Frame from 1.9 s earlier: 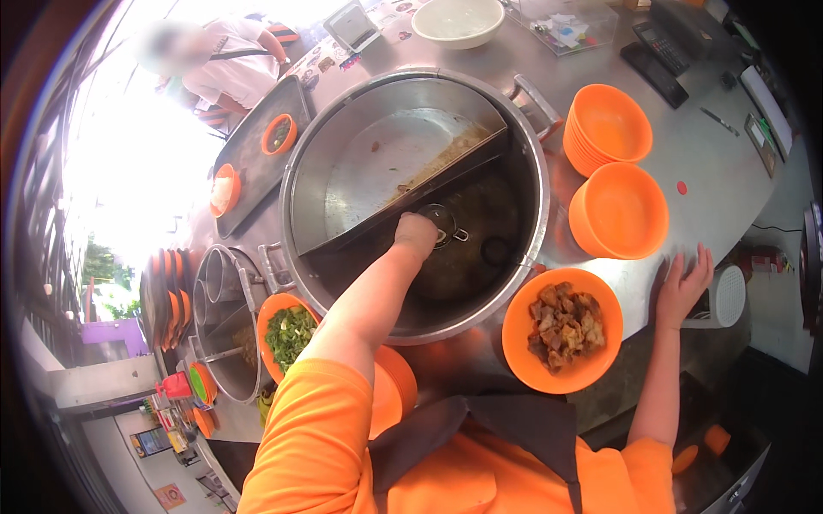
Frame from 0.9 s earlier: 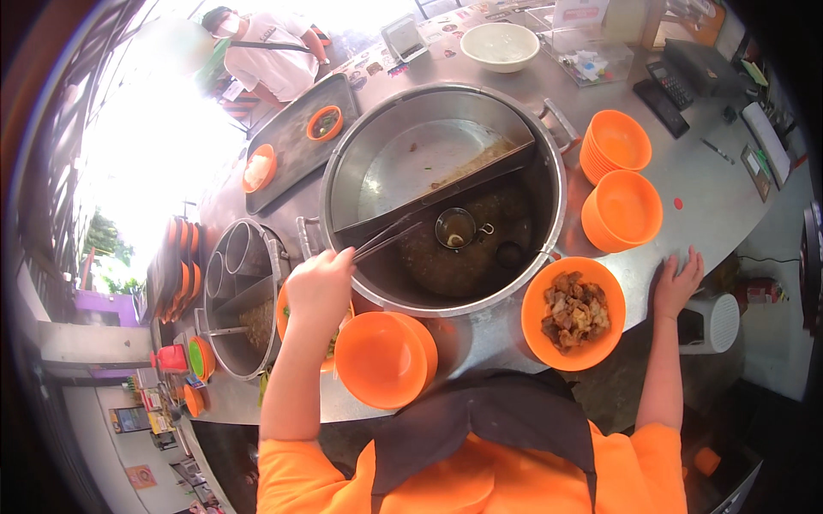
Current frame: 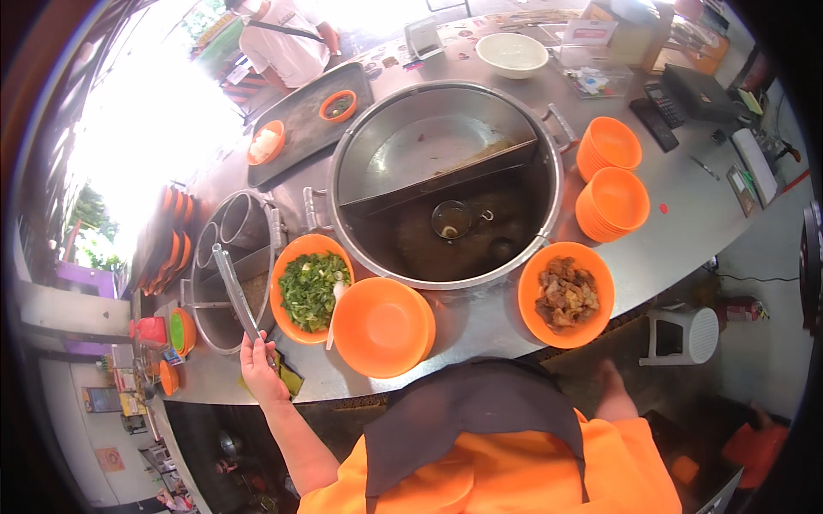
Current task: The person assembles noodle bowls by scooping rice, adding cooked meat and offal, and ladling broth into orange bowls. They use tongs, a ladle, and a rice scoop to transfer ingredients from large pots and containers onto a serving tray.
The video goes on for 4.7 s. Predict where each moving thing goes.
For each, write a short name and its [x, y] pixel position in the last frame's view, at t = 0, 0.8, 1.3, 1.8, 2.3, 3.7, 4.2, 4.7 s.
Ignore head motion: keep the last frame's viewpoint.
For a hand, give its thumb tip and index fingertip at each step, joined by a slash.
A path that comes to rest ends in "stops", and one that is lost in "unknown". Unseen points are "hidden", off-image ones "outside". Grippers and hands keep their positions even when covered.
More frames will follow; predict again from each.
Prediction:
metal tongs: [238, 297] [240, 298] [234, 294] [224, 303] [226, 326] [207, 371] [212, 346] [211, 303]
left hand: [256, 341]/[251, 328] [262, 335]/[254, 324] [251, 324]/[251, 313] [236, 325]/[239, 317] [238, 343]/[240, 335] [226, 394]/[224, 387] [229, 366]/[230, 358] [235, 341]/[223, 327]
right hand: [591, 364]/[595, 364] [614, 333]/[618, 324] [639, 309]/[659, 302] [659, 245]/[668, 232] [660, 205]/[660, 203] [596, 58]/[595, 59] [620, 52]/[616, 39] [679, 227]/[694, 214]

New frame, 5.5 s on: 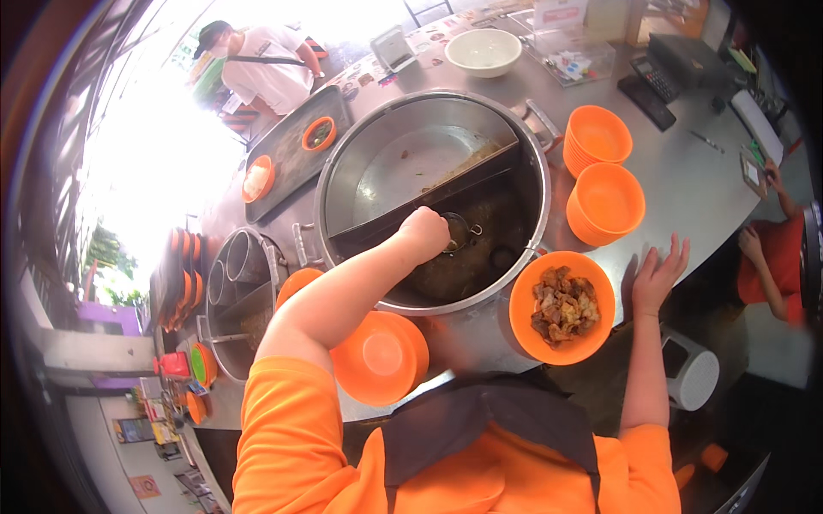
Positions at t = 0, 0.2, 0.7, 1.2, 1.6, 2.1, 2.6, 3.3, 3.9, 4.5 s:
metal tongs: [449, 242] [453, 242] [452, 245] [450, 243] [407, 223] [310, 291] [363, 298] [380, 304] [372, 302] [261, 337]
left hand: [429, 241]/[426, 238] [439, 241]/[437, 239] [441, 240]/[437, 237] [432, 240]/[431, 234] [379, 247]/[381, 233] [302, 339]/[291, 320] [358, 353]/[340, 329] [377, 351]/[358, 324] [368, 350]/[348, 324] [296, 387]/[274, 370]
right hand: [656, 250]/[675, 233] [654, 252]/[676, 234] [651, 251]/[675, 233] [651, 249]/[676, 232] [658, 251]/[679, 235] [683, 285]/[704, 278] [574, 378]/[574, 374] [578, 399]/[577, 387] [577, 399]/[575, 395] [459, 265]/[459, 252]

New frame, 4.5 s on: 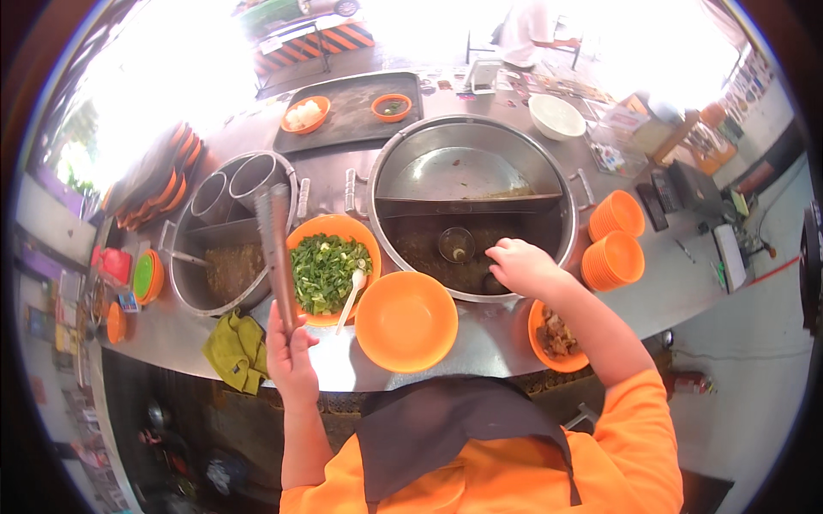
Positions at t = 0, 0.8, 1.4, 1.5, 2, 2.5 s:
metal tongs: [279, 261] [247, 326] [240, 333] stops
metal ladle with hooked handle: [491, 256] [480, 267] [473, 275] [474, 274] [475, 267] [485, 259]
left hand: [297, 331]/[276, 304] [280, 347]/[262, 349] [275, 355]/[256, 352] stops
right hand: [495, 268]/[495, 258] [504, 245]/[504, 242] [491, 259]/[492, 260] [491, 258]/[493, 259] [495, 253]/[496, 253] [505, 245]/[506, 246]

